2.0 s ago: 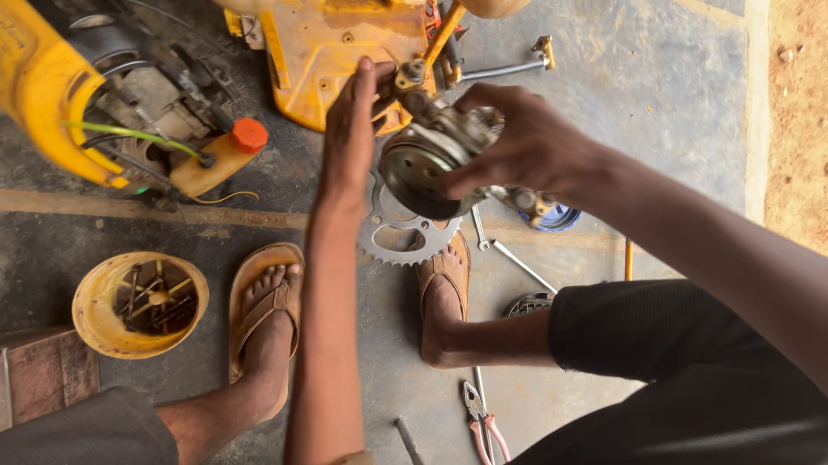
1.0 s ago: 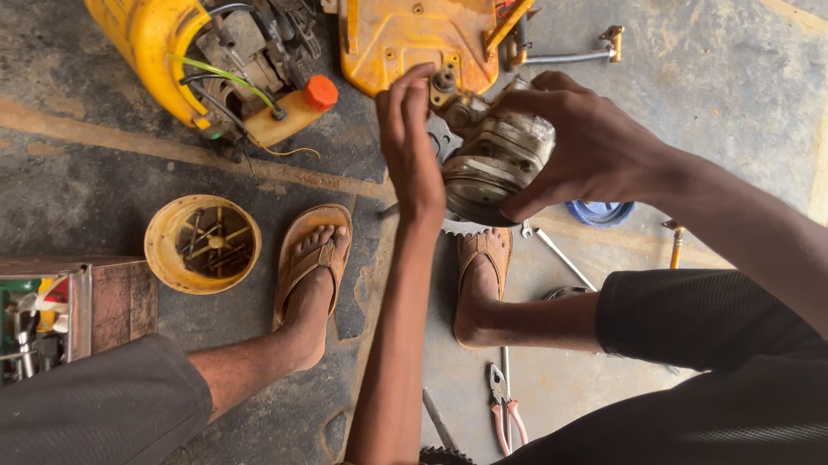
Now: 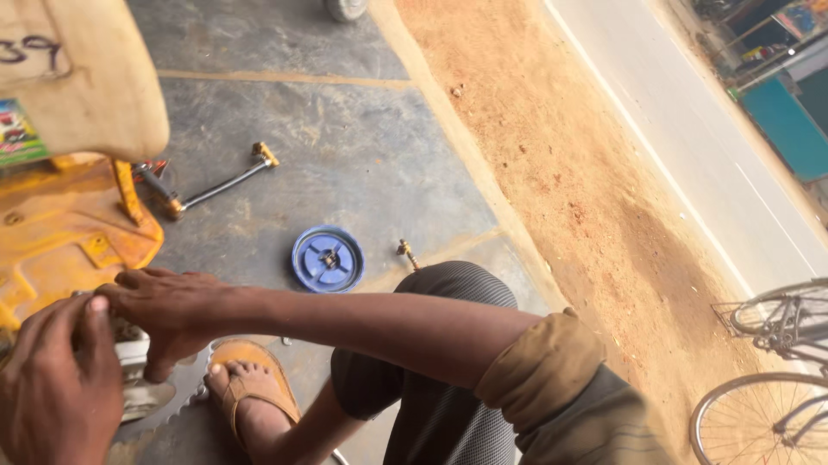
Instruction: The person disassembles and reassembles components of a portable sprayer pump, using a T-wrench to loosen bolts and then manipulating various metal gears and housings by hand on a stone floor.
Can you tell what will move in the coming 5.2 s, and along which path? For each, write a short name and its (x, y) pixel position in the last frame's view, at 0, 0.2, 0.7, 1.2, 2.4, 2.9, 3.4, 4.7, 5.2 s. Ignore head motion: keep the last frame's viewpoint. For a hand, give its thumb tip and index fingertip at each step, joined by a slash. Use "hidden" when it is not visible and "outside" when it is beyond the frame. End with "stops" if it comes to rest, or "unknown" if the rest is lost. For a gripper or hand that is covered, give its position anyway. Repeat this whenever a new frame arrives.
silver metal pump gearbox assembly: (127, 368) (138, 349) (131, 351) (127, 361) (109, 370) (107, 365) (145, 376) (130, 384) (135, 379)
brass flanged valve housing: hidden hidden (198, 315) (207, 329) (193, 334) (203, 337) (234, 334) (340, 316) (311, 306)
left hand: (105, 307)/(93, 306) (143, 318)/(102, 300) (146, 330)/(106, 293) (143, 324)/(113, 287) (144, 329)/(119, 295) (144, 332)/(120, 300) (179, 336)/(159, 304) (174, 340)/(154, 307) (170, 339)/(151, 308)
right hand: (152, 376)/(97, 296) (200, 343)/(182, 272) (209, 353)/(203, 316) (169, 347)/(187, 346) (165, 349)/(191, 345) (163, 343)/(192, 357) (184, 345)/(224, 369) (310, 317)/(319, 326) (319, 325)/(301, 321)

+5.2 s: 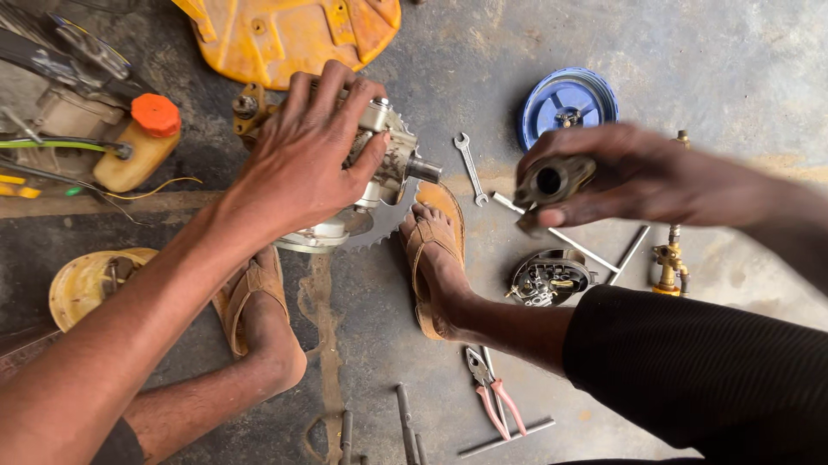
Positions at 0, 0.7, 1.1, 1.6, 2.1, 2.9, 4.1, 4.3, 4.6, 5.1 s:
silver metal pump gearbox assembly: (339, 174) (330, 158) (330, 158) (330, 158) (330, 158) (330, 158) (336, 161) (336, 161) (342, 143) (296, 159)
brass flanged valve housing: hidden hidden hidden hidden (519, 249) (506, 258) stops
brass flanged valve housing: (250, 114) (250, 114) (250, 114) (250, 114) (250, 114) (250, 114) (277, 101) (271, 99) (280, 87) (223, 104)
left hand: (379, 146)/(371, 98) (455, 260)/(519, 76) (487, 289)/(548, 138) (502, 266)/(521, 152) (501, 267)/(508, 223) (483, 242)/(505, 205) (273, 80)/(273, 54) (267, 83)/(279, 63) (273, 71)/(278, 52) (215, 101)/(210, 81)
right hand: (550, 221)/(525, 199) (577, 263)/(529, 186) (534, 285)/(491, 204) (584, 204)/(531, 68) (623, 163)/(593, 49) (569, 145)/(542, 48) (453, 142)/(478, 166) (455, 147)/(476, 161) (455, 146)/(462, 141) (395, 158)/(382, 112)

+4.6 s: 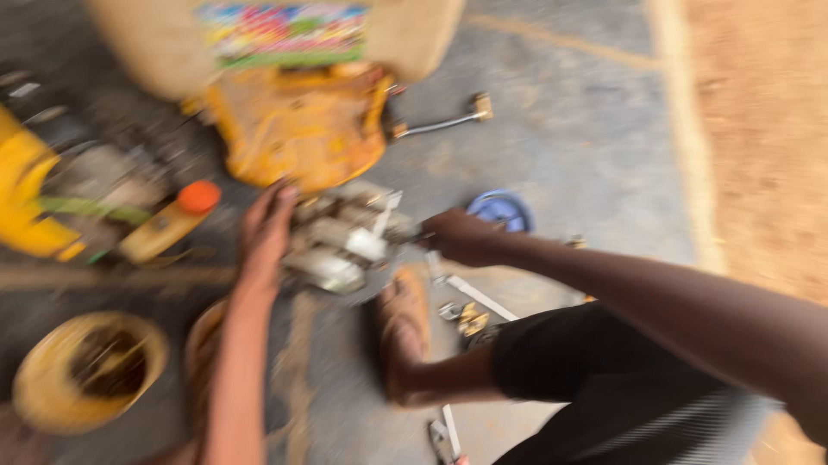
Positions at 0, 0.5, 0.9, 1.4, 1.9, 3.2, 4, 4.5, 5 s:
silver metal pump gearbox assembly: (343, 235) (297, 254) (299, 254) (299, 252) (305, 254) (319, 256) (328, 262) (334, 260) (326, 260)
brass flanged valve housing: (295, 201) (231, 220) (232, 219) (242, 218) (247, 220) (248, 238) (265, 240) stops
left hand: (288, 193)/(287, 182) (223, 218)/(220, 204) (226, 219)/(221, 207) (240, 217)/(233, 204) (243, 217)/(234, 204) (259, 257)/(267, 232) (280, 225)/(263, 240) (291, 230)/(280, 226) (280, 224)/(277, 228)
right hand: (418, 245)/(422, 242) (373, 254)/(362, 222) (340, 330)/(308, 222) (295, 319)/(283, 226) (321, 314)/(288, 235) (352, 322)/(300, 240) (360, 326)/(307, 244) (363, 318)/(308, 240) (358, 319)/(302, 243)

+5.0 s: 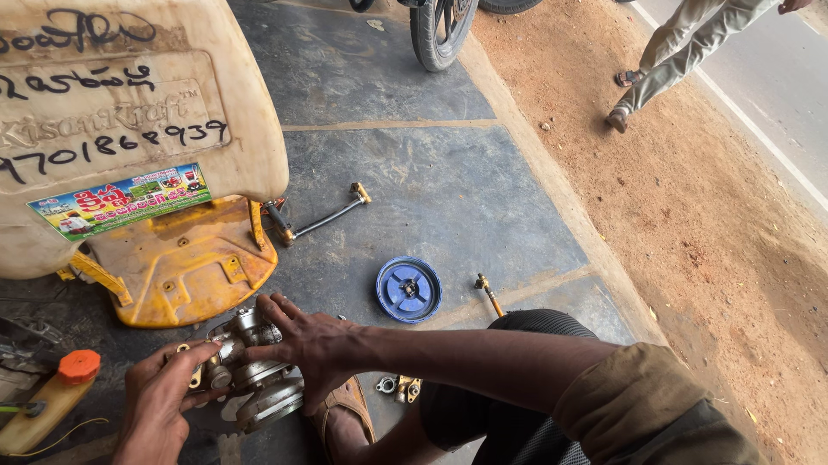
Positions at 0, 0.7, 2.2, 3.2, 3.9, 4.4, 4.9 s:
silver metal pump gearbox assembly: (256, 369) (302, 346) (300, 351) (295, 346) (293, 332) (264, 346) (275, 353)
brass flanged valve housing: (201, 366) (249, 341) (242, 348) (242, 349) (240, 350) (315, 384) (341, 346)
left hand: (213, 346)/(213, 350) (265, 328)/(260, 328) (248, 336)/(243, 342) (250, 332)/(247, 340) (250, 334)/(251, 330) (291, 380)/(291, 380) (348, 365)/(342, 366)
right hand: (310, 415)/(236, 359) (352, 396)/(287, 335) (348, 403)/(279, 339) (354, 397)/(276, 340) (305, 367)/(309, 297) (321, 334)/(229, 340) (296, 329)/(227, 369)

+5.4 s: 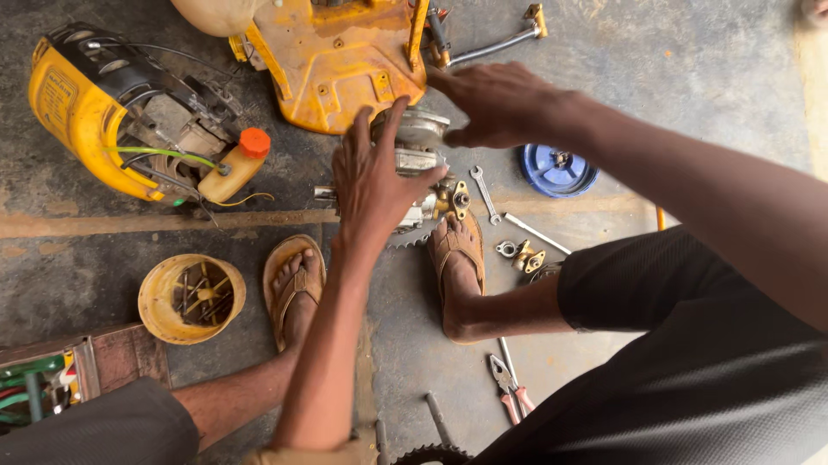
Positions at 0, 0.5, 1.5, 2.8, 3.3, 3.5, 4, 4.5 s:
left hand: (439, 166)/(397, 96) (438, 180)/(389, 96) (440, 186)/(404, 100) (430, 184)/(404, 97) stops
right hand: (453, 149)/(424, 93) (486, 212)/(463, 157) (437, 232)/(448, 209) (426, 235)/(421, 208) (428, 236)/(424, 211) (430, 236)/(424, 210) (421, 240)/(421, 207) (425, 221)/(427, 195)

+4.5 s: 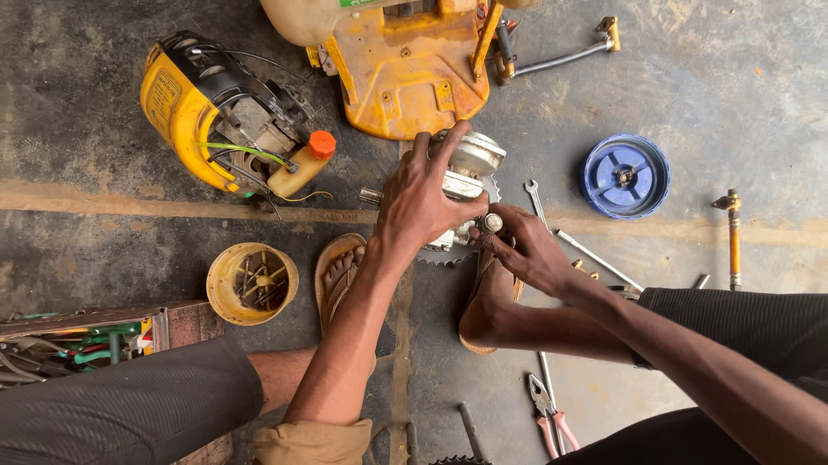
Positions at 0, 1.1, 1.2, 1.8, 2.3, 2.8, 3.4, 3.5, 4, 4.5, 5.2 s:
silver metal pump gearbox assembly: (450, 189) (460, 207) (461, 205) (450, 196) (439, 176) (444, 172) (418, 172) (419, 170) (443, 170) (416, 175) (443, 171)
brass flanged valve housing: (490, 226) (493, 243) (488, 244) (477, 234) (472, 217) (475, 211) (445, 210) (447, 207) (467, 213) (510, 239) (579, 222)
left hand: (482, 202)/(463, 119) (489, 226)/(470, 142) (490, 225)/(469, 140) (476, 213)/(455, 130) (465, 196)/(444, 107) (472, 193)/(449, 105) (445, 183)/(424, 107) (445, 184)/(426, 107) (469, 183)/(455, 101) (443, 190)/(421, 108) (474, 188)/(457, 104)
right hand: (474, 237)/(478, 213) (478, 261)/(481, 217) (479, 260)/(493, 210) (470, 249)/(481, 205) (461, 241)/(473, 197) (457, 235)/(469, 196) (442, 239)/(439, 192) (440, 235)/(438, 193) (463, 238)/(458, 190) (486, 238)/(497, 212) (569, 245)/(575, 219)

